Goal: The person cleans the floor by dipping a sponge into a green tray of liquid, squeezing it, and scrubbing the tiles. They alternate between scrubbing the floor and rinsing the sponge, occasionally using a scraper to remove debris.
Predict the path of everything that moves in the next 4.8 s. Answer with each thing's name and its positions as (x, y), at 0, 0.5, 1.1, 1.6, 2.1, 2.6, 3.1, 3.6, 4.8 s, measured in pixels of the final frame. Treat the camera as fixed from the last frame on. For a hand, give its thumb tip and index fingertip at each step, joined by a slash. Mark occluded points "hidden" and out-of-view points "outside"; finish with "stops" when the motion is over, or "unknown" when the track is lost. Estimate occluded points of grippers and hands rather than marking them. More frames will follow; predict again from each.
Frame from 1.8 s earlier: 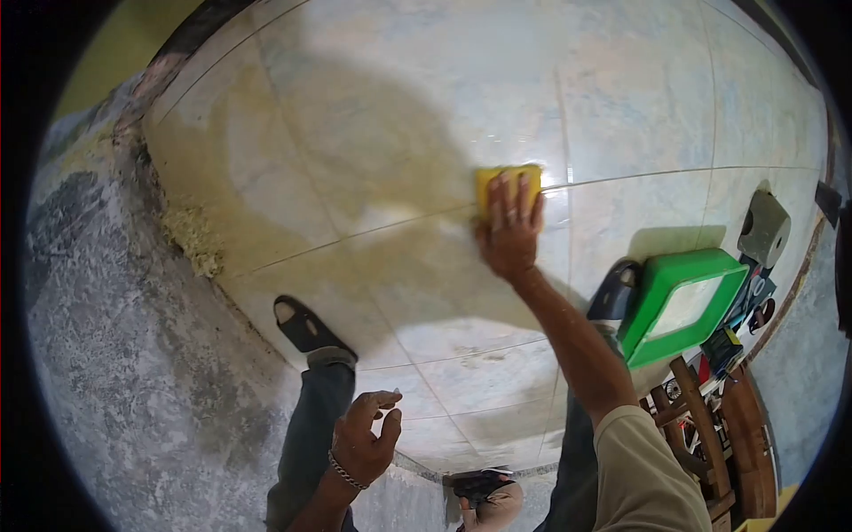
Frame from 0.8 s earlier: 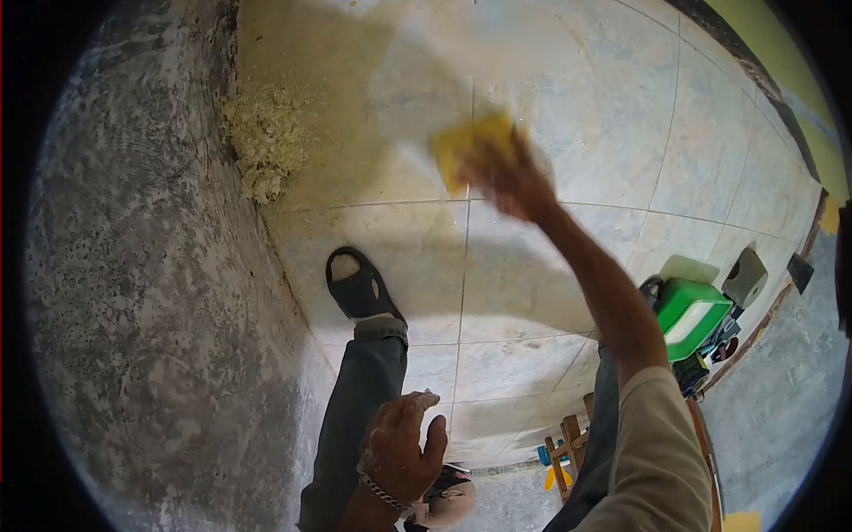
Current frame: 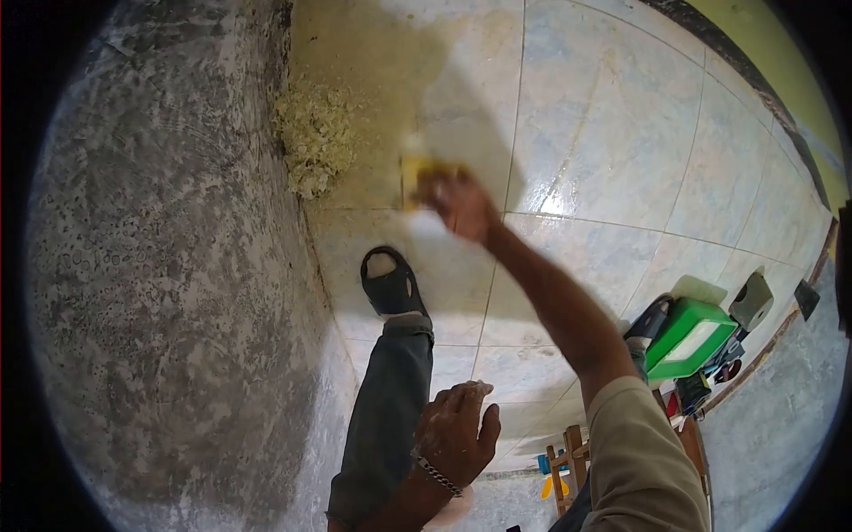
yellow sponge: (423, 182) (658, 115) (445, 79) (572, 270) (711, 358) (709, 348) (703, 338) (711, 346) (669, 271)
left hand: (493, 408)/(486, 391) (502, 404)/(494, 383) (491, 395)/(483, 373) (538, 400)/(535, 385) (578, 391)/(577, 383) (606, 392)/(605, 388) (624, 390)/(621, 384) (594, 398)/(595, 388) (555, 400)/(552, 385)
right hand: (432, 207)/(414, 192) (648, 113)/(655, 105) (453, 99)/(428, 84) (579, 265)/(572, 255) (722, 352)/(715, 348) (711, 345)/(706, 345) (703, 334)/(700, 340) (711, 340)/(709, 337) (649, 273)/(672, 261)

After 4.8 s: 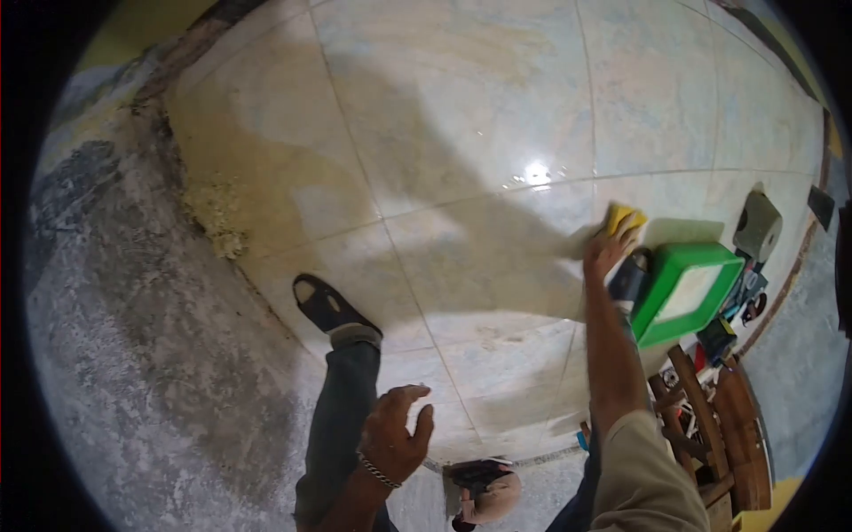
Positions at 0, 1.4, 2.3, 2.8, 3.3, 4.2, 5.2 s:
yellow sponge: (624, 221) (374, 197) (209, 132) outside (183, 108) (219, 114) (660, 162)
left hand: (429, 410)/(424, 394) (317, 394)/(315, 377) (330, 398)/(325, 379) (300, 391)/(301, 371) (312, 393)/(306, 375) (355, 399)/(345, 379) (398, 390)/(394, 374)
right hand: (601, 229)/(623, 208) (379, 209)/(367, 186) (200, 152)/(199, 131) outside (179, 126)/(184, 103) (208, 140)/(203, 119) (643, 169)/(665, 161)

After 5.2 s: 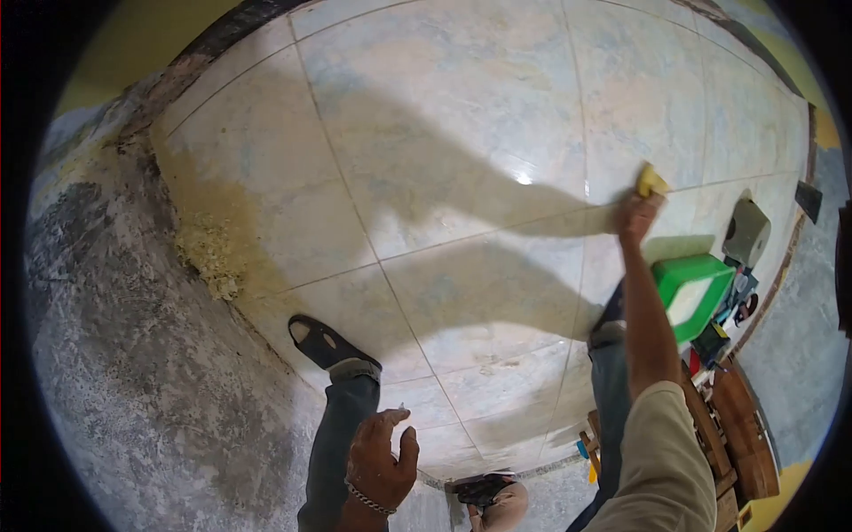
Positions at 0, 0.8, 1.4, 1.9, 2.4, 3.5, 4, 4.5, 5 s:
yellow sponge: (650, 184) (414, 265) (342, 180) (162, 269) (181, 304) hidden (242, 282) (706, 342) (653, 304)
left hand: (409, 433)/(403, 418) (416, 443)/(409, 428) (363, 443)/(356, 428) (341, 462)/(331, 444) (355, 461)/(368, 445) (377, 462)/(370, 438) (401, 454)/(390, 440) (483, 418)/(478, 413) (556, 434)/(552, 429)
right hand: (633, 192)/(654, 183) (423, 278)/(413, 256) (329, 214)/(330, 181) (159, 263)/(159, 254) (156, 265)/(169, 274) (143, 263)/(169, 289) (220, 290)/(231, 266) (706, 339)/(700, 334) (650, 302)/(652, 296)

